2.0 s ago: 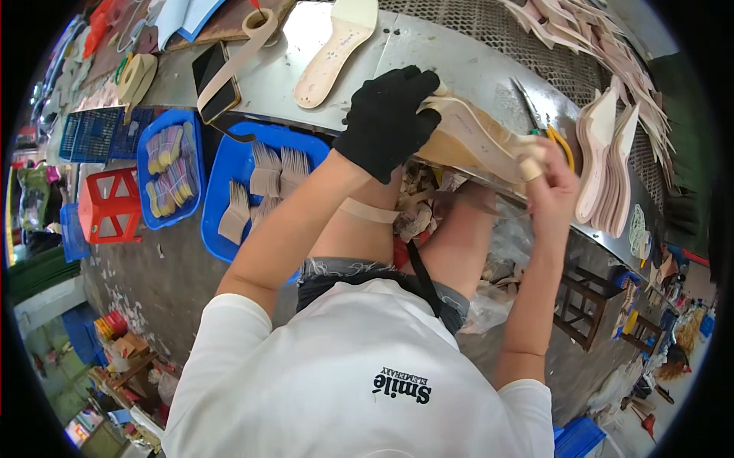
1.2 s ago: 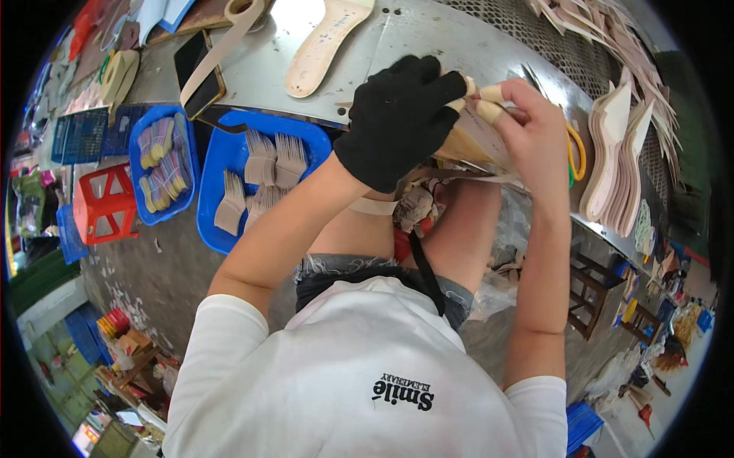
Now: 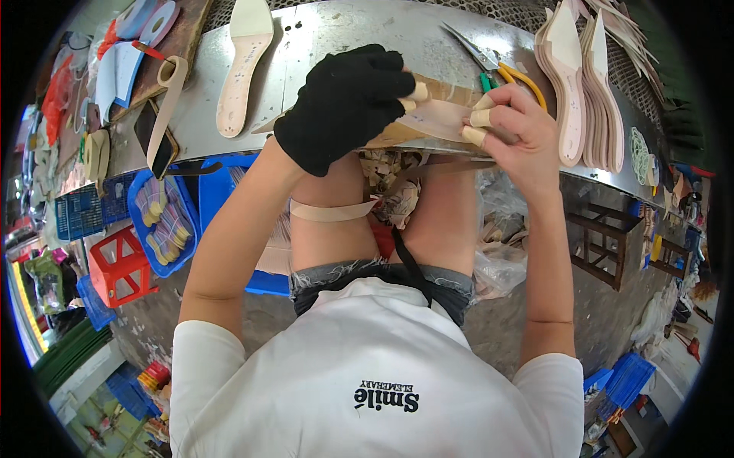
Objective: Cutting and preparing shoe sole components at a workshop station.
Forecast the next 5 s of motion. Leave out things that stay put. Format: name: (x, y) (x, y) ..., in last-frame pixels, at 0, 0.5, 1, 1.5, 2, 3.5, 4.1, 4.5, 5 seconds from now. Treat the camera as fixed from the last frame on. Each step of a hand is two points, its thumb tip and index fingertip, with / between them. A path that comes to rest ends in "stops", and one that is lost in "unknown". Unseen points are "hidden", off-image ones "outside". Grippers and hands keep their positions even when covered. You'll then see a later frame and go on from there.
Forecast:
pink insole with cream pointed toe: (422, 117) (340, 162) (177, 285) (219, 282) (296, 256) (230, 165) (276, 179) (322, 198) (362, 223)
green and yellow handled scissors: (487, 65) (487, 65) (487, 65) (487, 65) (487, 65) (416, 204) (456, 135) (456, 95) (456, 95)
pink edging strip: (453, 126) (417, 158) (476, 141) (412, 119) (416, 123) (323, 95) (358, 125) hidden hidden
left hand: (402, 108)/(407, 85) (401, 168)/(403, 140) (361, 176)/(369, 164) (354, 97)/(374, 78) (395, 109)/(391, 55) (277, 112)/(303, 104) (333, 125)/(348, 118) (385, 140)/(373, 120) (400, 162)/(401, 144)
right hand: (473, 131)/(475, 118) (442, 158)/(451, 147) (503, 179)/(491, 170) (413, 171)/(427, 166) (407, 154)/(416, 148) (415, 242)/(433, 203) (458, 161)/(484, 157) (415, 166)/(425, 170) (421, 83)/(429, 105)

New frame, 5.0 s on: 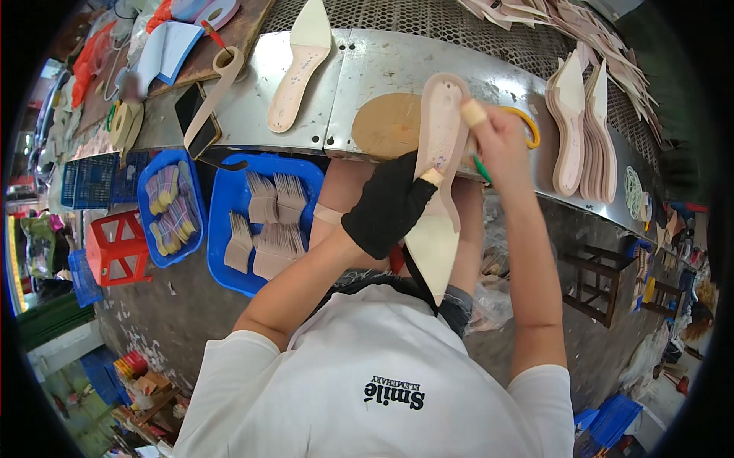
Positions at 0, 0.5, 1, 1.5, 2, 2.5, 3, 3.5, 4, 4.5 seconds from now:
pink insole with cream pointed toe: (437, 183) (438, 190) (430, 166) (454, 160) (448, 160) (429, 160) (573, 124) stops
pink insole with cream pointed toe: (303, 65) (303, 65) (303, 65) (303, 65) (303, 65) (303, 65) (303, 65) (303, 65) (303, 65) (341, 66)
pink edging strip: hidden hidden hidden hidden hidden hidden (426, 154) (433, 138) (467, 197) (452, 175)
left hand: (435, 171)/(434, 158) (439, 170)/(441, 189) (433, 163)/(429, 125) (426, 212)/(433, 185) (421, 211)/(422, 178) (402, 193)/(409, 162) (413, 133)/(433, 122) (393, 95)/(435, 89) (410, 151)/(408, 121) (329, 95)/(336, 88)
right hand: (458, 111)/(461, 130) (463, 85)/(441, 88) (448, 155)/(445, 166) (487, 99)/(495, 82) (452, 120)/(496, 70) (513, 119)/(517, 88) (584, 146)/(595, 138) (445, 173)/(451, 151) (506, 195)/(509, 177) (504, 165)/(496, 154)

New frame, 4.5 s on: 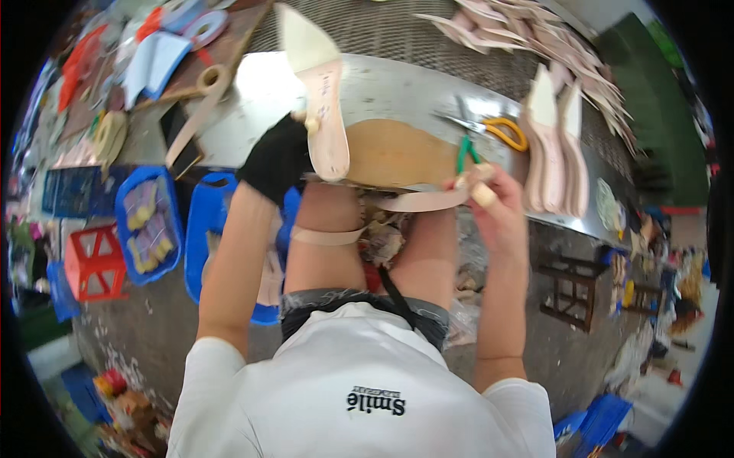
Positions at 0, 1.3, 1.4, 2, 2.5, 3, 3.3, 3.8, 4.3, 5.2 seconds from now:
pink insole with cream pointed toe: (322, 94) (377, 143) (375, 143) (384, 149) (390, 148) (421, 165) (423, 170) (371, 205) (398, 195) (362, 195)
pink edging strip: (427, 200) (382, 193) (381, 194) (405, 188) (400, 200) (440, 206) (441, 206) (485, 184) (424, 169) (407, 195)
left hand: (310, 121)/(316, 114) (363, 143)/(362, 123) (363, 141)/(360, 122) (363, 137)/(369, 117) (373, 133)/(386, 111) (408, 156)/(415, 139) (416, 169)/(428, 147) (393, 208)/(389, 205) (401, 143)/(406, 147) (378, 175)/(390, 172)
right hand: (476, 190)/(468, 180) (397, 128)/(393, 123) (393, 129)/(389, 123) (402, 130)/(401, 125) (419, 152)/(427, 145) (457, 177)/(458, 167) (454, 177)/(455, 168) (497, 198)/(491, 196) (426, 199)/(432, 200) (425, 209)/(415, 180)

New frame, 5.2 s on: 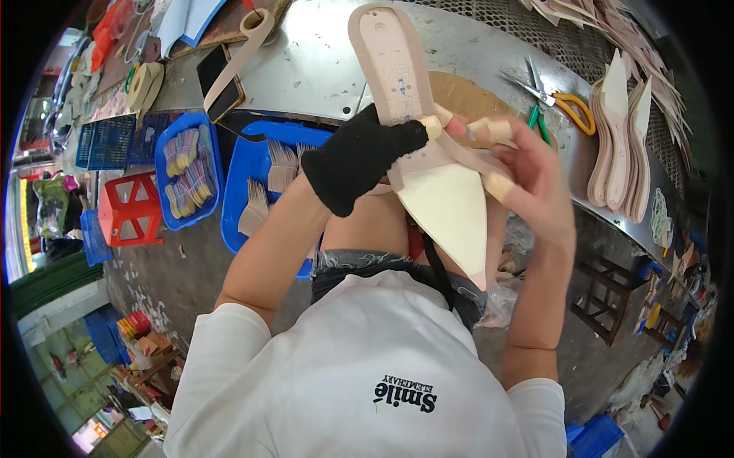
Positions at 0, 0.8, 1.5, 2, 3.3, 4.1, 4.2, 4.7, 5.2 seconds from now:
pink insole with cream pointed toe: (419, 149) (417, 155) (398, 142) (381, 125) (462, 165) (474, 168) (475, 182) (464, 142) (485, 130)
green and yellow handled scissors: (545, 100) (545, 100) (544, 104) (487, 187) (531, 103) stops
pink edging strip: (470, 157) (469, 174) (442, 101) (414, 88) hidden hidden hidden hidden hidden
left hand: (439, 128)/(452, 128) (427, 120)/(435, 131) (377, 98)/(403, 105) (368, 99)/(402, 98) (458, 116)/(459, 116) (478, 156)/(477, 158) (490, 154)/(494, 178) (450, 141)/(453, 88) (455, 181)/(457, 156)
right hand: (489, 176)/(481, 141) (483, 187)/(478, 175) (548, 135)/(565, 124) (462, 238)/(492, 203) (467, 169)/(487, 167) (505, 68)/(490, 57) (537, 68)/(487, 51) (479, 139)/(466, 143) (515, 74)/(530, 57)

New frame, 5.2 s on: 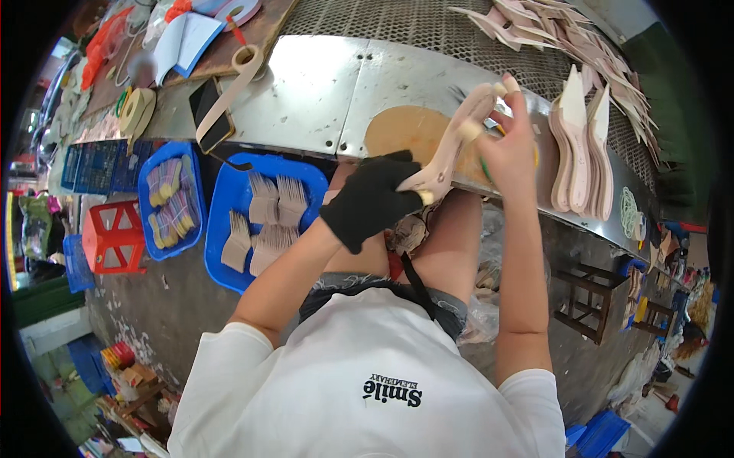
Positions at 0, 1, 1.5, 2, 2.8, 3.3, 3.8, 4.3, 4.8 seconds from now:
pink insole with cream pointed toe: (447, 155) (446, 173) (598, 154) (580, 141) (591, 143) (567, 133) stops
stack of pink insoles: (581, 149) (581, 149) (586, 156) (576, 152) (593, 160) (596, 166) (602, 160) stops
white rubber band: hidden hidden hidden hidden hidden hidden hidden (627, 214) (652, 196)
left hand: (425, 201)/(426, 180) (401, 205)/(411, 177) (487, 301)/(494, 286) (569, 155)/(551, 140) (562, 129)/(569, 142) (547, 149)/(545, 123) (535, 143)/(539, 128) (535, 142)/(540, 130) (589, 123)/(592, 122)
right hand: (472, 104)/(487, 86) (518, 135)/(530, 106) (585, 180)/(594, 168) (597, 173)/(586, 179) (589, 181)/(609, 174) (605, 191)/(601, 188) (641, 219)/(645, 218) (631, 210)/(631, 212) (666, 199)/(662, 193)

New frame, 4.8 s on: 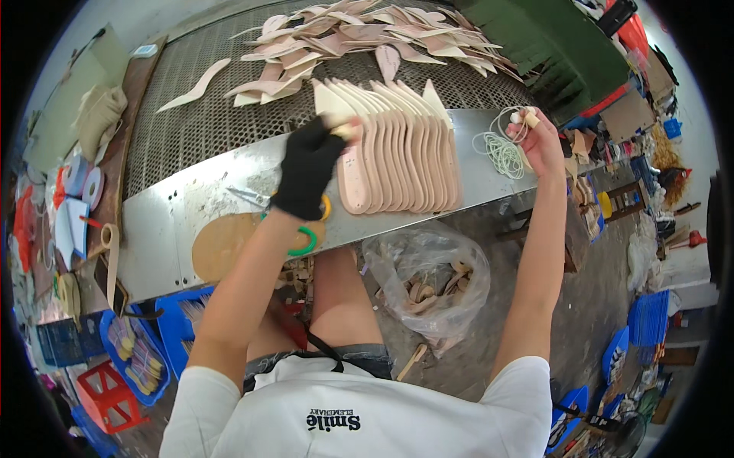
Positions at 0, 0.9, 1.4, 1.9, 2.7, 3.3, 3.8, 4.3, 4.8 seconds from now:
pink insole with cream pointed toe: (347, 158) (347, 158) (347, 158) (336, 137) hidden hidden hidden hidden hidden
stack of pink insoles: (396, 151) (396, 151) (396, 151) (382, 150) (378, 157) (217, 269) (248, 354) (224, 358) (234, 362)
white rubber band: (510, 124) (397, 202) (401, 209) (393, 172) (376, 151) (188, 318) (213, 374) (184, 377) hidden
left hand: (343, 130)/(354, 122) (414, 201)/(416, 172) (335, 159)/(330, 156) (342, 165)/(332, 146) (330, 163)/(322, 167) (181, 339)/(151, 309) (213, 380)/(212, 373) (187, 383)/(182, 376) (216, 361)/(213, 356)
right hand: (529, 113)/(521, 111) (414, 185)/(410, 182) (458, 197)/(466, 186) (431, 167)/(429, 156) (420, 158)/(417, 142) (216, 337)/(206, 278) (216, 380)/(217, 362) (192, 390)/(195, 384) (208, 325)/(202, 314)

